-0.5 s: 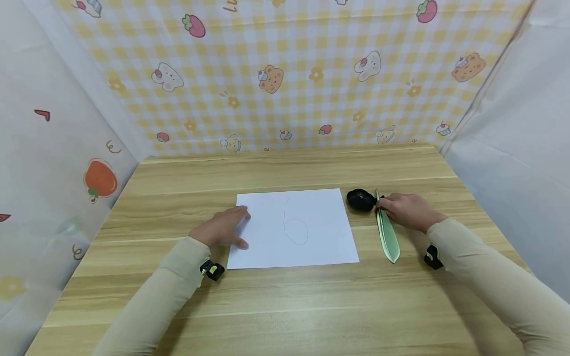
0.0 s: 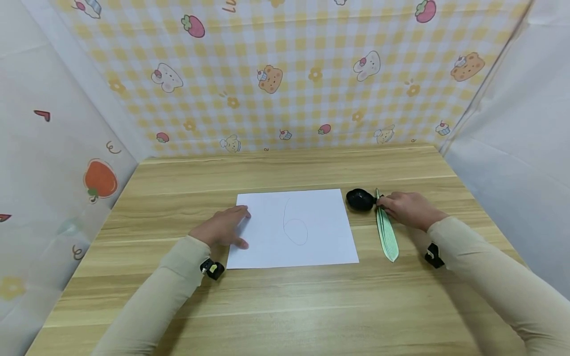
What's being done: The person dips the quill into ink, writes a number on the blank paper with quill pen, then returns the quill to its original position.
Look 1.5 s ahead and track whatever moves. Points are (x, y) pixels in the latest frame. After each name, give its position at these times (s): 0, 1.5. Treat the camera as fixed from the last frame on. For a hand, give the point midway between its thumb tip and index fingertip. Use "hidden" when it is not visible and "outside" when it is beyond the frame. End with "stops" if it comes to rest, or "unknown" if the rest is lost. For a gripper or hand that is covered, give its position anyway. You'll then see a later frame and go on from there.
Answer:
left hand: (244, 233) (224, 219)
right hand: (379, 210) (406, 205)

